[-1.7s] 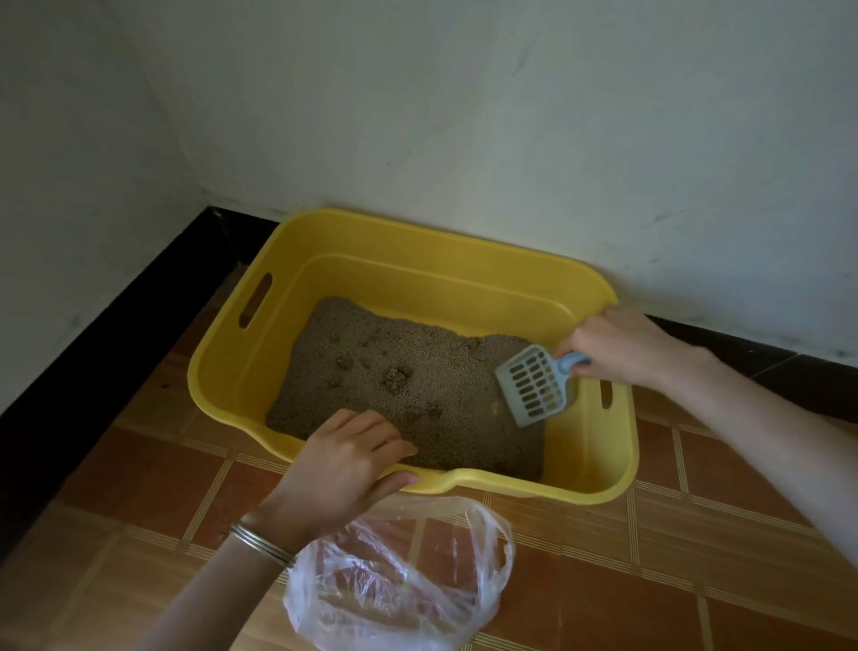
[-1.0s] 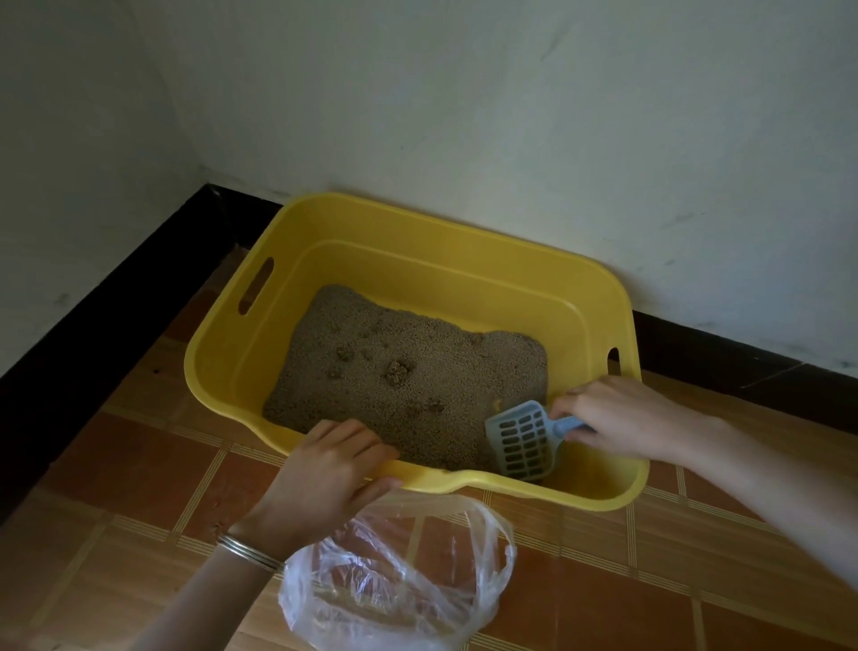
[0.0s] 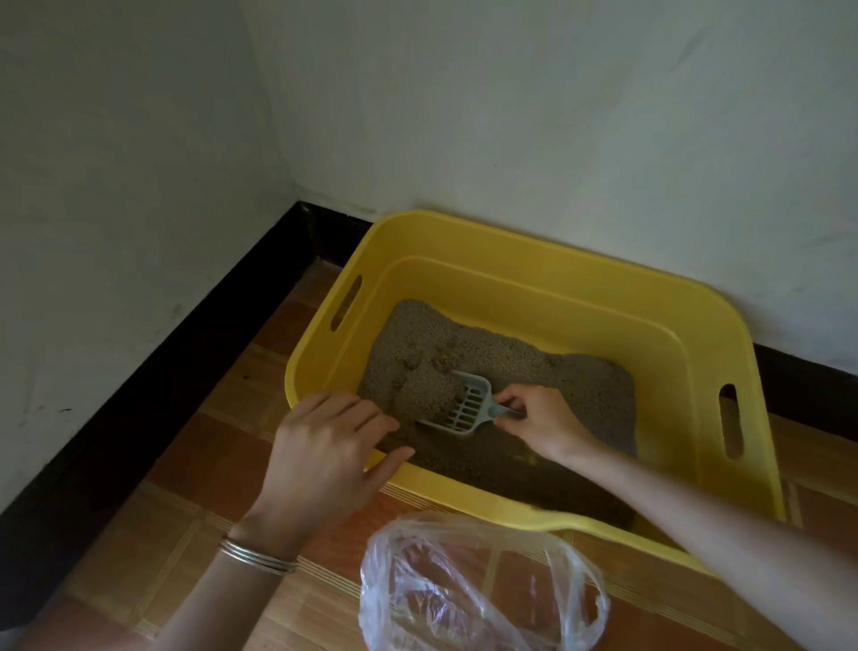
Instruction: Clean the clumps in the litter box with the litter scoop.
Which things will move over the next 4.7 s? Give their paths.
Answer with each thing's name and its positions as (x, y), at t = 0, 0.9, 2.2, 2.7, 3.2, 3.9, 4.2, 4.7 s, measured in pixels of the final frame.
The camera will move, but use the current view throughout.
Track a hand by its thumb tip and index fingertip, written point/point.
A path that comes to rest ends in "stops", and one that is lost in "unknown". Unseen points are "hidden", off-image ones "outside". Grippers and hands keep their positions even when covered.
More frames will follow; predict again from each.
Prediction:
light blue litter scoop: (469, 405) (563, 402) (490, 344) (514, 365) (521, 401) (521, 550) (520, 601) (515, 578)
left hand: (408, 442)/(388, 430) (453, 430)/(430, 406) (406, 418)/(385, 400) (407, 423)/(386, 413) (407, 443)/(385, 429) (370, 563)/(379, 538) outside/(386, 610) (405, 616)/(406, 555)
right hand: (495, 416)/(487, 401) (604, 426)/(593, 400) (523, 359)/(516, 341) (554, 388)/(545, 360) (567, 428)/(557, 392) (595, 595)/(575, 536) (584, 650)/(570, 597) (596, 610)/(565, 573)

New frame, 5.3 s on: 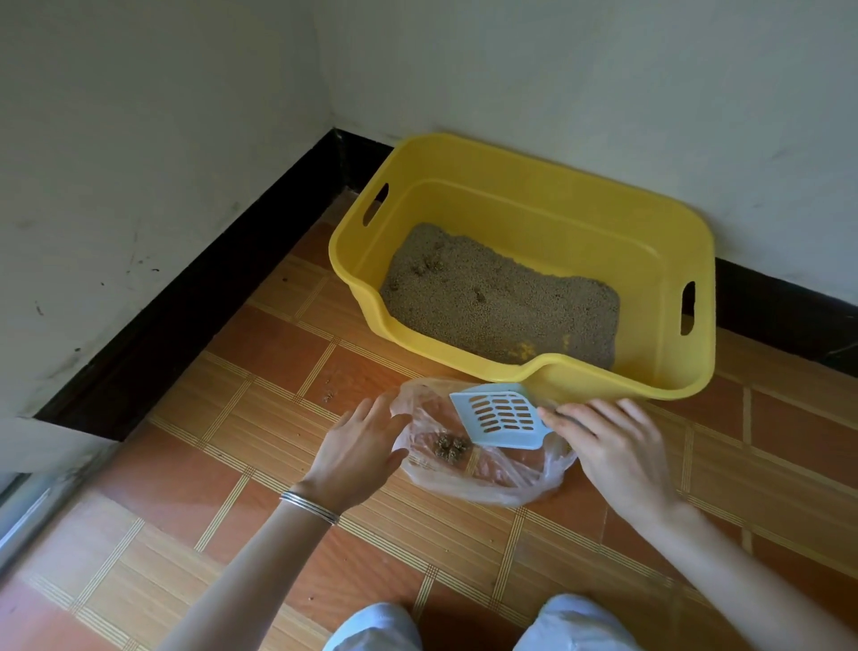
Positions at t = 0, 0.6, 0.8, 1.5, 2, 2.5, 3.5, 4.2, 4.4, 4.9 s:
light blue litter scoop: (511, 417) (545, 301) (543, 304) (465, 274) (446, 254) (457, 263) (475, 287) (502, 406) (508, 422) (515, 418)
left hand: (405, 456)/(408, 418) (393, 309)/(397, 284) (396, 301)/(395, 286) (390, 292)/(391, 283) (387, 293)/(392, 287) (388, 289)/(392, 287) (394, 299)/(387, 286) (393, 456)/(406, 421) (381, 480)/(409, 443) (381, 475)/(400, 437)
right hand: (573, 421)/(546, 409) (587, 304)/(581, 281) (577, 300)/(570, 283) (483, 274)/(478, 262) (465, 267)/(466, 250) (486, 274)/(483, 257) (512, 304)/(505, 280) (550, 428)/(542, 395) (549, 444)/(536, 411) (576, 435)/(552, 407)

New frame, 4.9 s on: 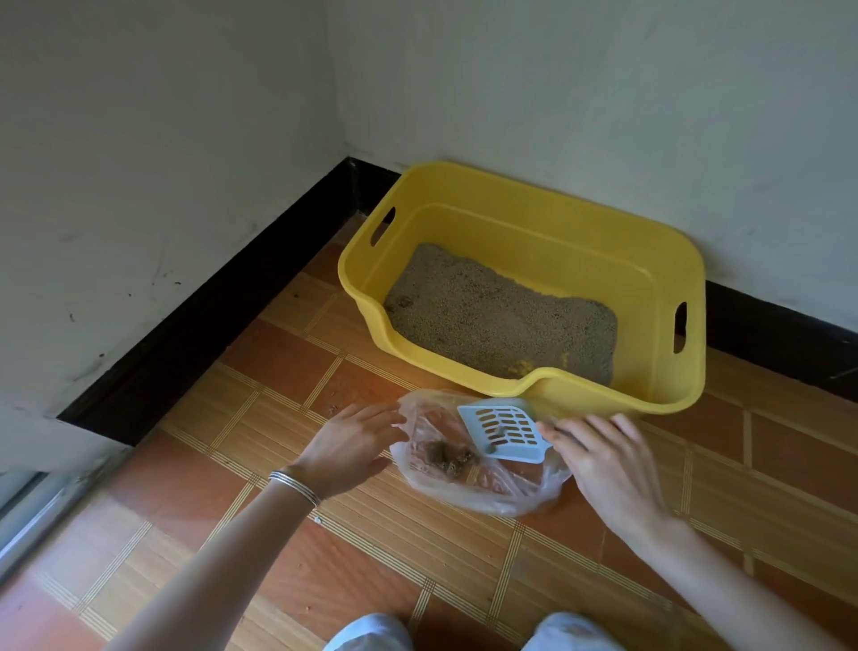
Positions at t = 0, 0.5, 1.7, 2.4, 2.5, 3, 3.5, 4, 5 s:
light blue litter scoop: (513, 432) (516, 431) (462, 329) (436, 297) (438, 296) (448, 296) (461, 304) (482, 304) (487, 428)
left hand: (381, 486)/(401, 449) (384, 476)/(401, 442) (391, 312)/(387, 295) (391, 309)/(390, 291) (391, 308)/(390, 291) (391, 310)/(388, 291) (390, 308)/(383, 291) (388, 328)/(390, 311) (379, 484)/(401, 456)
right hand: (573, 450)/(549, 422) (570, 451)/(552, 425) (480, 328)/(474, 319) (458, 310)/(453, 292) (462, 310)/(456, 291) (482, 307)/(474, 289) (497, 315)/(488, 297) (526, 323)/(517, 297) (542, 449)/(520, 420)

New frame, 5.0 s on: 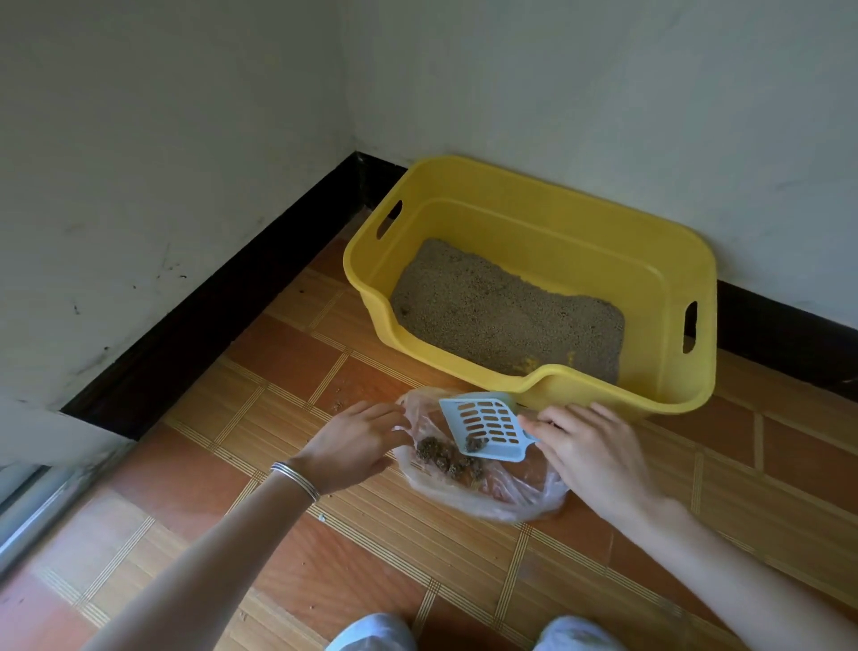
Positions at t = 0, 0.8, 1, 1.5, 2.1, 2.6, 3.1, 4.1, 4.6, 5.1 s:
light blue litter scoop: (495, 428) (506, 340) (502, 315) (470, 321) (439, 313) (457, 310) (426, 309) (474, 298) (490, 303) (501, 430)
left hand: (384, 483)/(407, 454) (390, 345)/(403, 324) (385, 325)/(395, 300) (397, 307)/(384, 294) (395, 308)/(383, 301) (396, 308)/(379, 302) (394, 308)/(380, 303) (394, 308)/(392, 287) (398, 337)/(399, 307) (394, 455)/(412, 429)
right hand: (551, 450)/(529, 420) (552, 363)/(540, 330) (537, 325)/(529, 303) (491, 319)/(483, 310) (456, 319)/(452, 306) (482, 310)/(472, 298) (448, 315)/(444, 304) (507, 311)/(501, 292) (534, 330)/(528, 300) (547, 453)/(534, 420)

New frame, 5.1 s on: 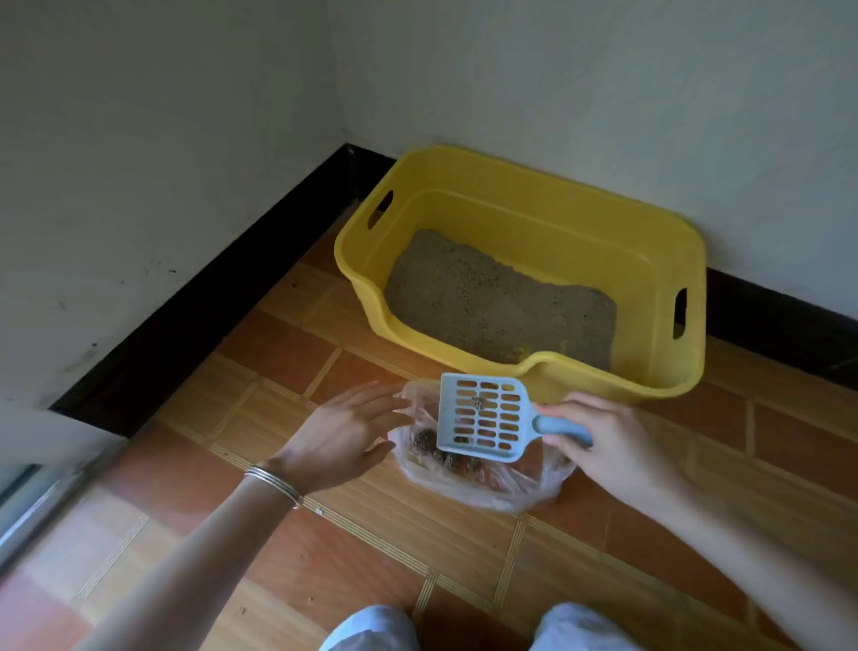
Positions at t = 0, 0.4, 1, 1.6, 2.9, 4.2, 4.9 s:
light blue litter scoop: (497, 419) (500, 414) (526, 302) (526, 273) (488, 240) (496, 391) (496, 403)
left hand: (391, 446)/(408, 420) (380, 460)/(406, 433) (388, 319)/(399, 297) (386, 285)/(395, 261) (387, 281)/(400, 260) (393, 387)/(402, 376) (388, 467)/(412, 425)
right hand: (543, 441)/(529, 408) (571, 443)/(540, 411) (567, 342)/(560, 312) (550, 283)/(548, 280) (518, 273)/(512, 254) (541, 428)/(529, 392) (562, 450)/(530, 412)

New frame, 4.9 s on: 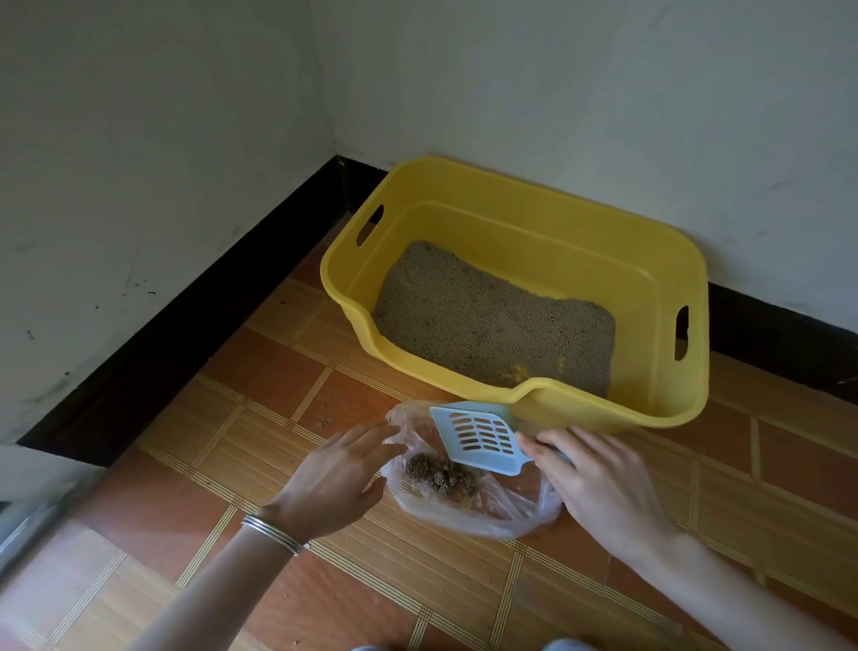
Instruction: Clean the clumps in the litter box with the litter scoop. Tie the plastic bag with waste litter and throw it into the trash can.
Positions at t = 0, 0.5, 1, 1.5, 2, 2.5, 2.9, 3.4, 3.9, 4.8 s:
light blue litter scoop: (488, 438) (570, 341) (563, 378) stops
clear plastic bag: (471, 471) (471, 471) (471, 471) (471, 471) (472, 471) (477, 460) (481, 441) (460, 419) (461, 423) (451, 446)
left hand: (378, 497)/(402, 453) (393, 473)/(415, 429) (394, 487)/(417, 447) (389, 474)/(396, 434) (387, 455)/(408, 428) (394, 415)/(405, 405) (409, 381)/(420, 383) (374, 350)/(383, 339) (409, 351)/(397, 345) (441, 375)/(436, 359)
right hand: (559, 481)/(526, 442) (611, 369)/(610, 342) (607, 386)/(589, 375) (557, 469)/(554, 452) (530, 469)/(525, 437) (545, 422)/(537, 401) (550, 379)/(541, 374) (545, 349)/(546, 312) (515, 328)/(512, 352) (447, 389)/(474, 359)

